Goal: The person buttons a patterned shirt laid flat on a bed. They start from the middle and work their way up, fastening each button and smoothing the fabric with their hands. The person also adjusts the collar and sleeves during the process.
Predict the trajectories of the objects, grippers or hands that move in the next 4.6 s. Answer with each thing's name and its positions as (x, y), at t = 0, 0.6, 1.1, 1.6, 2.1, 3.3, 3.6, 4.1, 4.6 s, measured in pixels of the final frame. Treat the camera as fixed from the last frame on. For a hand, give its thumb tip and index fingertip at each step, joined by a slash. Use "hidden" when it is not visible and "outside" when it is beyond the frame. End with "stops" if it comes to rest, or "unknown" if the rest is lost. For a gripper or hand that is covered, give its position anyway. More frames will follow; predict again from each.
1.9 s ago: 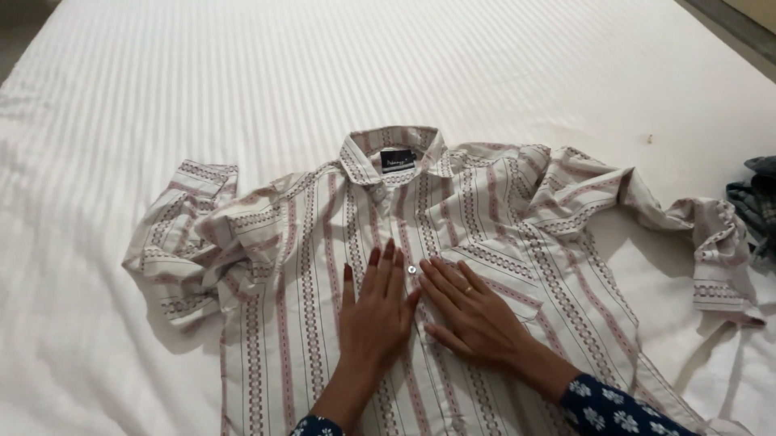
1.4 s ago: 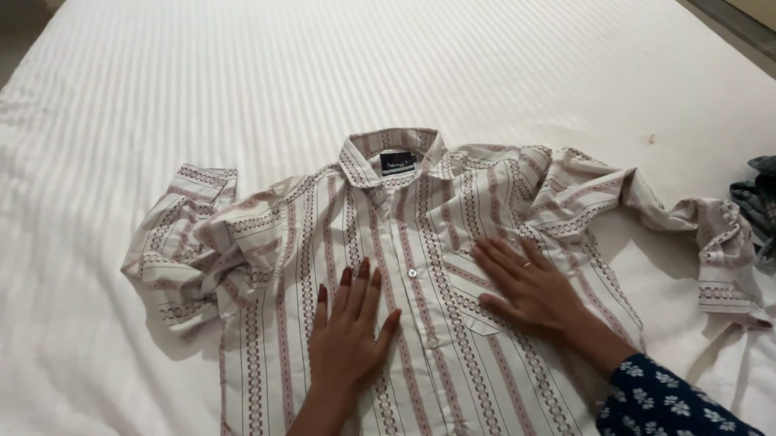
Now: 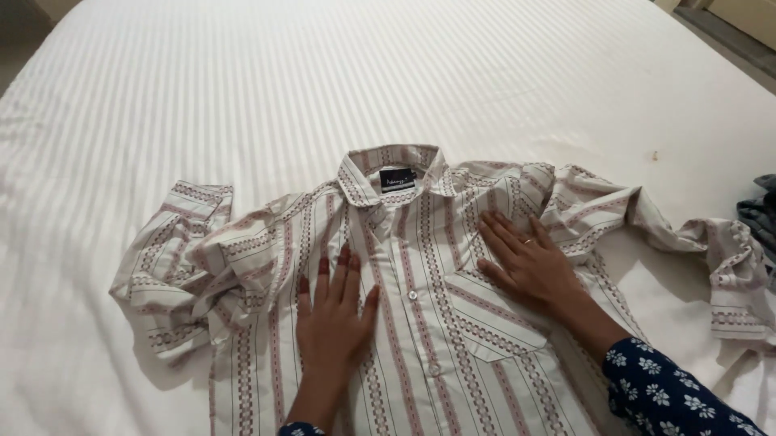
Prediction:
white and pink patterned striped shirt: (418, 310) (420, 319) (422, 317) (421, 320) (426, 337) (422, 335) (418, 331) (423, 328) (429, 329)
left hand: (376, 294)/(354, 256) (393, 340)/(368, 303) (265, 345)/(224, 358) (234, 339)/(231, 374) (249, 386)/(222, 416) (358, 273)/(376, 231) (371, 242)/(378, 231) (379, 251)/(372, 218) (411, 313)/(391, 282)
right hand: (482, 268)/(482, 222) (481, 325)/(480, 284) (581, 283)/(599, 273) (592, 273)/(611, 281) (617, 311)/(626, 306) (442, 302)/(450, 253) (439, 302)/(445, 255) (441, 298)/(446, 253) (441, 300)/(437, 258)

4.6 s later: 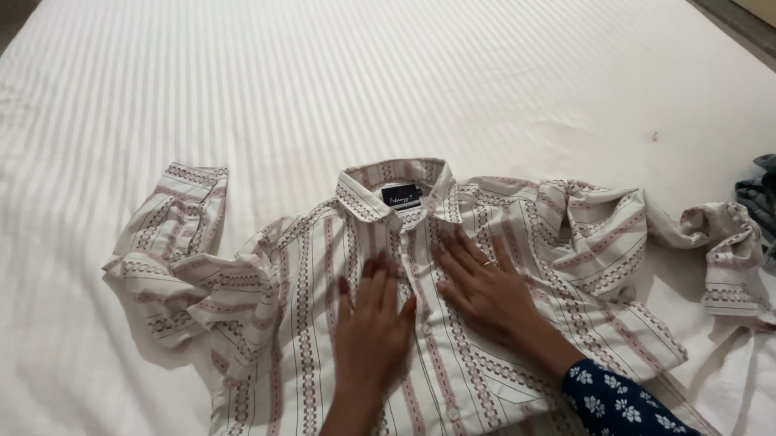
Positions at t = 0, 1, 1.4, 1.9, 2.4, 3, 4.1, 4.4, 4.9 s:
left hand: (412, 299)/(391, 268) (414, 207)/(415, 210) (444, 233)/(450, 205) (478, 276)/(459, 240) (479, 299)/(453, 259) (482, 307)/(448, 263) (485, 306)/(449, 256) (490, 315)/(454, 262) (384, 223)/(389, 200)
right hand: (441, 286)/(437, 243) (508, 270)/(511, 255) (492, 267)/(508, 230) (493, 259)/(504, 219) (477, 249)/(483, 209) (464, 272)/(454, 232) (425, 241)/(419, 205) (437, 240)/(436, 198) (414, 337)/(412, 291)

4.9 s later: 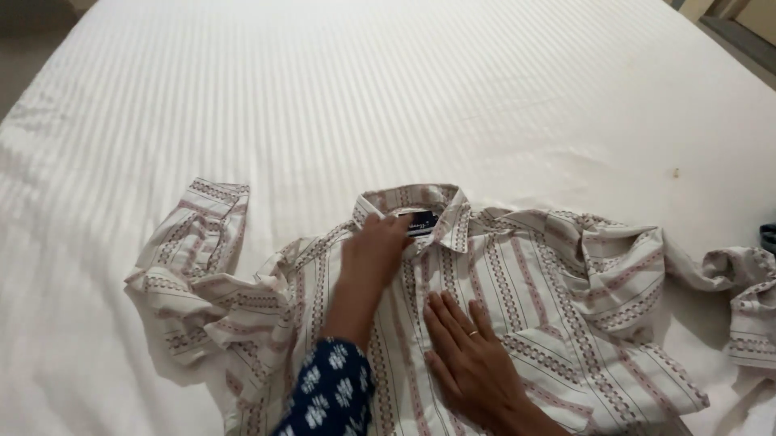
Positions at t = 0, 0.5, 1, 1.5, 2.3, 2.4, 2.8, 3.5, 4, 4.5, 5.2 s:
left hand: (402, 237)/(407, 215) (409, 233)/(397, 222) (419, 367)/(406, 314) (348, 300)/(343, 265) (267, 259)/(251, 250) (287, 246)/(271, 231) (290, 236)/(283, 243) (422, 312)/(400, 281) (431, 312)/(407, 266) (443, 283)/(438, 264) (421, 278)/(419, 264)
right hand: (428, 354)/(427, 307) (418, 371)/(405, 328) (423, 368)/(416, 324) (426, 366)/(413, 325) (427, 366)/(415, 326) (427, 366)/(415, 326) (429, 366)/(417, 326) (433, 332)/(430, 291) (485, 278)/(484, 235) (474, 315)/(481, 270) (498, 300)/(504, 256)

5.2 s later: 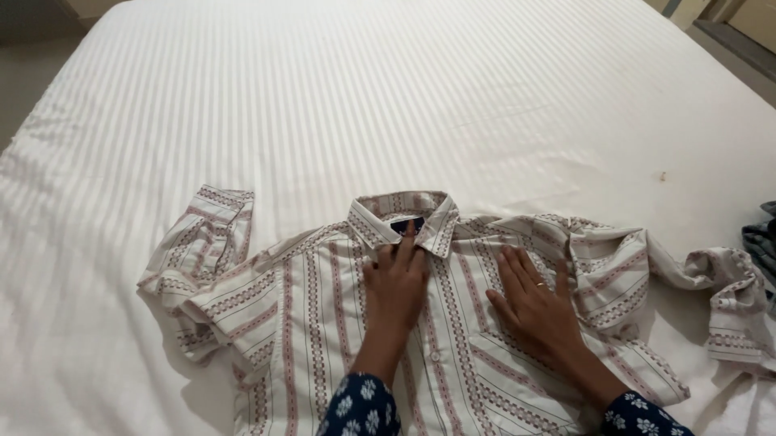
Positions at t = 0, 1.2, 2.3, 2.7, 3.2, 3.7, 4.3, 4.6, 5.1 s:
left hand: (419, 276)/(417, 262) (400, 283)/(391, 285) (414, 292)/(405, 294) (416, 289)/(411, 290) (416, 291)/(418, 290) (416, 285)/(408, 286) (416, 286)/(407, 284) (423, 281)/(418, 295) (422, 287)/(411, 290)
right hand: (493, 296)/(499, 254) (420, 295)/(430, 289) (427, 287)/(424, 289) (431, 283)/(425, 286) (427, 287)/(425, 294) (425, 286)/(420, 289) (424, 283)/(423, 289) (429, 284)/(420, 285) (424, 279)/(421, 289)

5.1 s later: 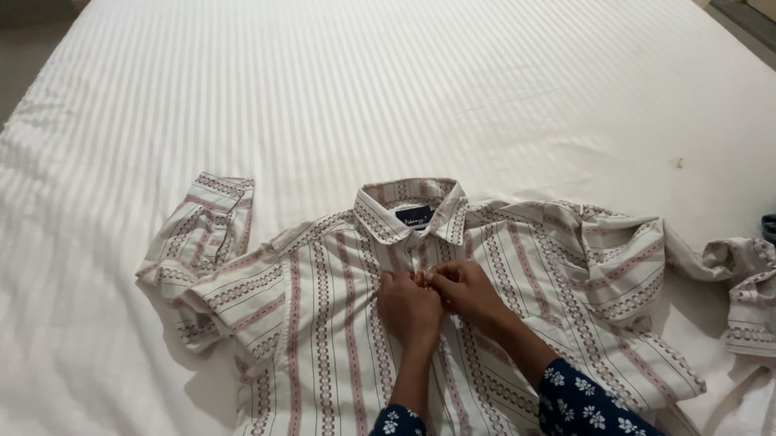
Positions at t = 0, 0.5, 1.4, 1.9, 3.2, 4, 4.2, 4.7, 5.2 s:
white and pink patterned striped shirt: (432, 326) (434, 326) (436, 332) (435, 334) (434, 336) (435, 337) (440, 342) (437, 345) (431, 340)
left hand: (426, 283)/(414, 286) (417, 276)/(406, 284) (422, 267)/(427, 235) (426, 299)/(405, 260) (455, 372)/(414, 317) (467, 419)/(474, 393) (468, 406)/(467, 386) (426, 299)/(429, 262) (357, 297)/(356, 258)
right hand: (428, 275)/(425, 285) (433, 274)/(428, 281) (431, 390)/(421, 340) (448, 317)/(454, 263) (424, 314)/(412, 275) (422, 315)/(397, 287) (434, 296)/(413, 268) (438, 355)/(450, 296) (505, 336)/(526, 283)

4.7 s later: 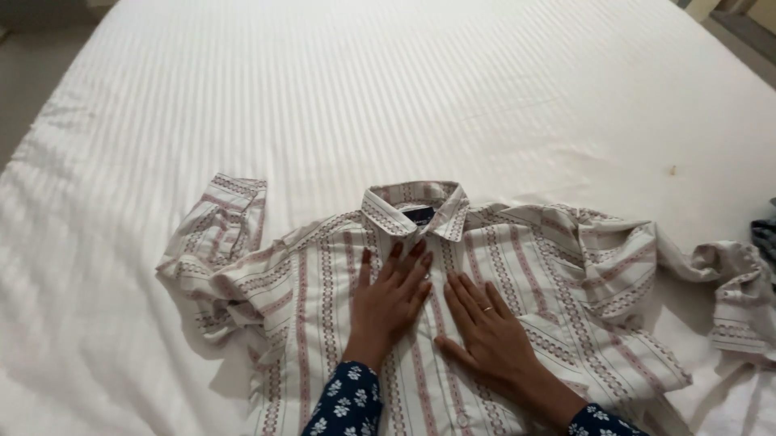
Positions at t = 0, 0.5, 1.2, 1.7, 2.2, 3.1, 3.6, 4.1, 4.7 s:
left hand: (427, 285)/(430, 251) (360, 283)/(360, 246) (396, 287)/(378, 269) (378, 379)/(373, 351) (282, 338)/(252, 351) (268, 338)/(261, 349) (263, 357)/(254, 366) unknown
right hand: (438, 338)/(450, 283) (501, 320)/(523, 270) (480, 267)/(483, 238) (511, 349)/(511, 333) (579, 296)/(604, 298) (590, 327)/(631, 324) (629, 349)/(667, 366) (638, 363)/(679, 378) (503, 243)/(497, 221)

